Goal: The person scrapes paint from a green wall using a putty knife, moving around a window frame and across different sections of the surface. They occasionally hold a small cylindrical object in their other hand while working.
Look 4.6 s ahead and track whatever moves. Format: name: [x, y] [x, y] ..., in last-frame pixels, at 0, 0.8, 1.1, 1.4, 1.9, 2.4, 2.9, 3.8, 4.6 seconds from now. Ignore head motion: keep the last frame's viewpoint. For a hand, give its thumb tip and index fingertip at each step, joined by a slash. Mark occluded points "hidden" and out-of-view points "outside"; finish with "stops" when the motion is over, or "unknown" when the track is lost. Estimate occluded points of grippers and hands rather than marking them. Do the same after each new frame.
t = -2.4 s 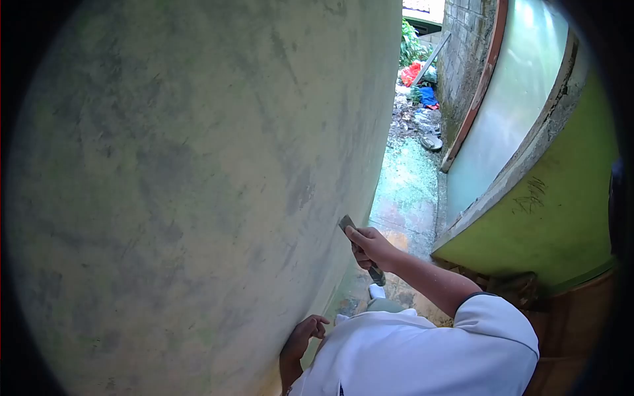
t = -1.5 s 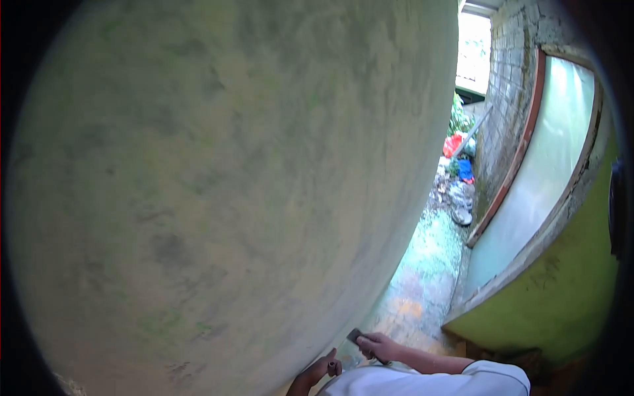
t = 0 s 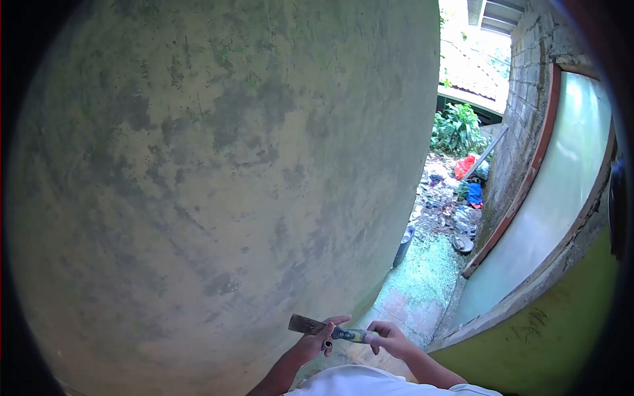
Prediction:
putty knife with green-black handle: [333, 332] [424, 194] [426, 135] [406, 141] [386, 141] [301, 363] [270, 395] outside outside
small brown cylindrical roll: [328, 346] [304, 384] [293, 391] [294, 391] [299, 386] [313, 383] outside outside outside
left hand: [331, 321]/[347, 319] [297, 367]/[313, 355] [282, 375]/[297, 362] [278, 375]/[294, 364] [288, 367]/[302, 358] [309, 370]/[323, 370] [273, 393]/[292, 389] outside outside
right hand: [366, 339]/[366, 338] [487, 168]/[479, 169] [497, 135]/[491, 142] [480, 140]/[477, 148] [448, 125]/[449, 130] [300, 378]/[300, 370] outside/[270, 391] outside outside

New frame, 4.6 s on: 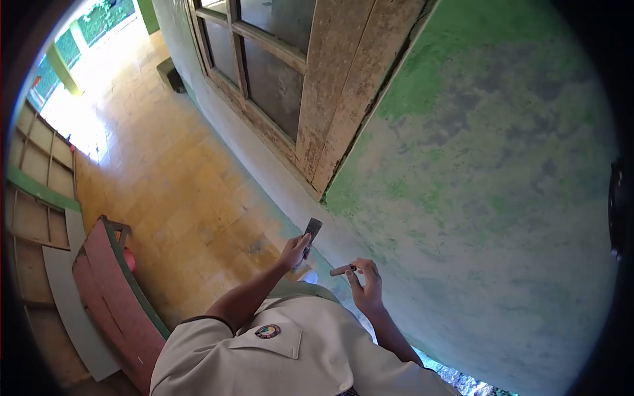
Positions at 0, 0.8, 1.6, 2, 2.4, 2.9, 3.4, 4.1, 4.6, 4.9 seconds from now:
putty knife with green-black handle: [309, 238] [313, 232] [305, 228] [315, 220] [321, 211] [325, 205] [318, 249] [296, 222] [290, 219] [461, 308]
small brown cylindrical roll: [343, 270] [339, 253] [338, 266] [346, 272] [353, 271] [353, 274] [330, 256] [310, 214] [294, 177] [273, 170]
left hand: [307, 234]/[309, 247] [320, 233]/[312, 242] [315, 226]/[304, 238] [324, 220]/[314, 231] [331, 209]/[319, 220] [335, 204]/[323, 218] [312, 234]/[303, 254] [308, 204]/[300, 222] [296, 170]/[299, 181] [274, 159]/[276, 169]
right hand: [350, 272]/[354, 266] [347, 252]/[352, 247] [345, 264]/[351, 262] [355, 272]/[359, 269] [366, 271]/[367, 269] [364, 274]/[365, 273] [328, 260]/[335, 253] [281, 250]/[296, 242] [290, 245]/[301, 234] [453, 318]/[478, 294]

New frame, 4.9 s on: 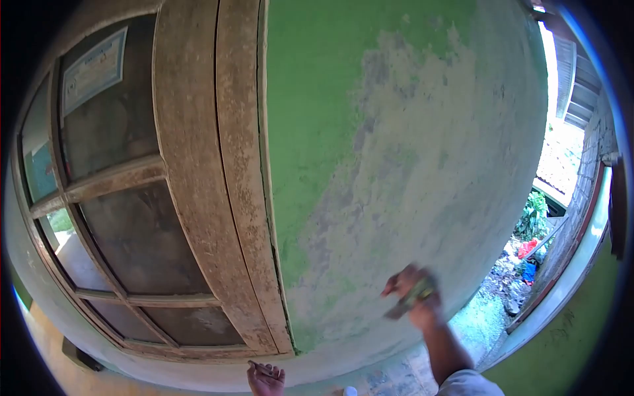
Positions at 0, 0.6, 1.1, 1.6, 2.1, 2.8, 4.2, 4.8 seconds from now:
putty knife with green-black handle: [411, 298] [465, 133] [474, 134] [429, 124] [463, 133] [472, 130] [481, 130] [463, 131]
small brown cylindrical roll: [262, 369] [269, 373] [263, 368] [250, 376] [245, 378] [249, 379] [255, 381] [253, 386]
left hand: [253, 364]/[262, 367] [264, 367]/[269, 370] [260, 365]/[266, 366] [249, 373]/[252, 373] [243, 376]/[250, 378] [246, 376]/[250, 376] [253, 380]/[261, 382] [253, 384]/[254, 386]
right hand: [413, 303]/[409, 288] [501, 114]/[495, 124] [515, 120]/[508, 135] [467, 92]/[463, 112] [505, 108]/[501, 126] [512, 106]/[505, 125] [530, 121]/[521, 139] [504, 109]/[498, 131]

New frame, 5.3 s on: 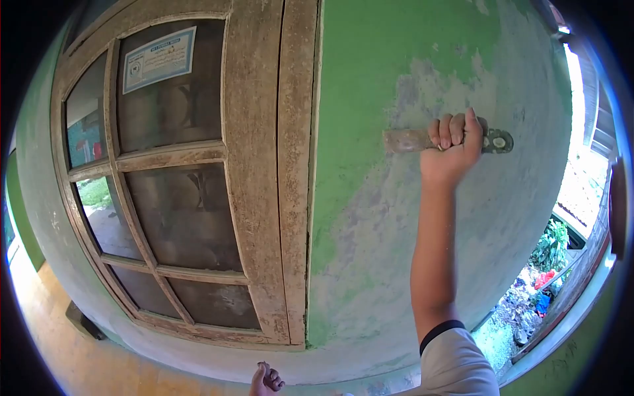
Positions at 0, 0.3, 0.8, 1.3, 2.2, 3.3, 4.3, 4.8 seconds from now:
putty knife with green-black handle: [446, 141] [451, 140] [473, 136] [469, 133] [441, 132] [448, 123] [452, 127] [484, 145]
small brown cylindrical roll: [266, 374] [268, 378] [276, 375] [279, 380] [270, 380] [278, 376] [278, 388] [291, 382]
left hand: [263, 364]/[264, 370] [257, 361]/[269, 375] [269, 362]/[278, 372] [266, 366]/[281, 370] [254, 367]/[269, 370] [266, 363]/[281, 367] [263, 374]/[278, 378] [275, 368]/[292, 370]
right hand: [482, 115]/[477, 137] [477, 113]/[471, 131] [511, 113]/[498, 134] [530, 129]/[496, 128] [499, 124]/[472, 125] [482, 97]/[468, 117] [482, 103]/[468, 124] [503, 122]/[486, 141]

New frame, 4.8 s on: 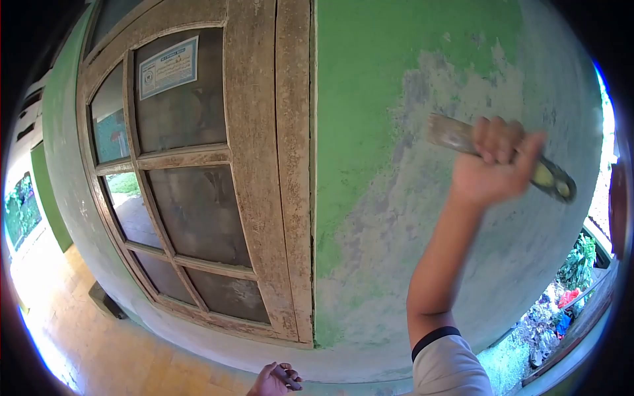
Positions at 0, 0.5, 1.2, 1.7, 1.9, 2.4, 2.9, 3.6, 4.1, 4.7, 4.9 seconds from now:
putty knife with green-black handle: [498, 151] [482, 150] [473, 164] [488, 210] [461, 167] [452, 164] [461, 173] [468, 225] [447, 239] [424, 224] [443, 240]
small brown cylindrical roll: [285, 378] [300, 379] [301, 380] [306, 377] [306, 376] [308, 374] [307, 376] [303, 376] [293, 378] [288, 382] [288, 382]
left hand: [273, 363]/[288, 368] [288, 365]/[302, 370] [287, 366]/[303, 370] [291, 364]/[307, 366] unknown
right hand: [522, 122]/[501, 146] [501, 122]/[493, 144] [501, 148]/[490, 166] [520, 189]/[497, 197] [479, 139]/[460, 162] [473, 140]/[459, 162] [485, 155]/[468, 169] [498, 219]/[475, 223] [475, 231]/[455, 237] [447, 212]/[424, 217] [462, 236]/[446, 242]

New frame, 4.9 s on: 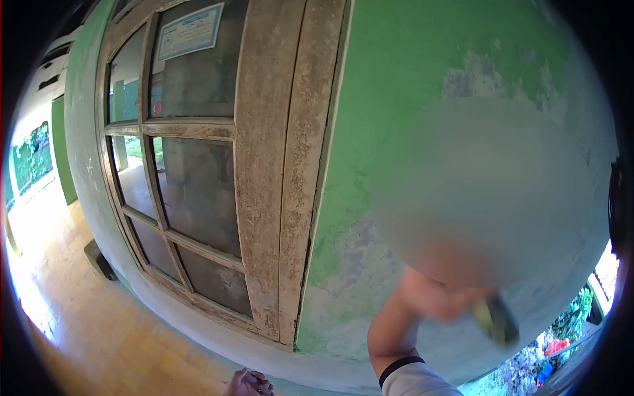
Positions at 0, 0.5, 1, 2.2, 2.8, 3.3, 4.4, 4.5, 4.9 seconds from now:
putty knife with green-black handle: [463, 280] [454, 287] [432, 300] [455, 270] [461, 251] [464, 235] [469, 280] [464, 258] [485, 286]
small brown cylindrical roll: [257, 384] [252, 358] [216, 293] [233, 315] [237, 355] [238, 355] [249, 354] [251, 353] [254, 353]
left hand: [245, 367]/[262, 378] [250, 341]/[255, 360] [227, 291]/[221, 295] [243, 308]/[236, 319] [243, 343]/[240, 356] [244, 346]/[242, 358] [255, 345]/[251, 356] [258, 345]/[253, 356] [262, 345]/[256, 356]
right hand: [488, 281]/[465, 282] [489, 289]/[465, 286] [476, 331]/[441, 319] [488, 271]/[461, 270] [482, 266]/[462, 264] [495, 250]/[477, 248] [497, 263]/[477, 265] [502, 266]/[479, 266] [513, 273]/[493, 278]

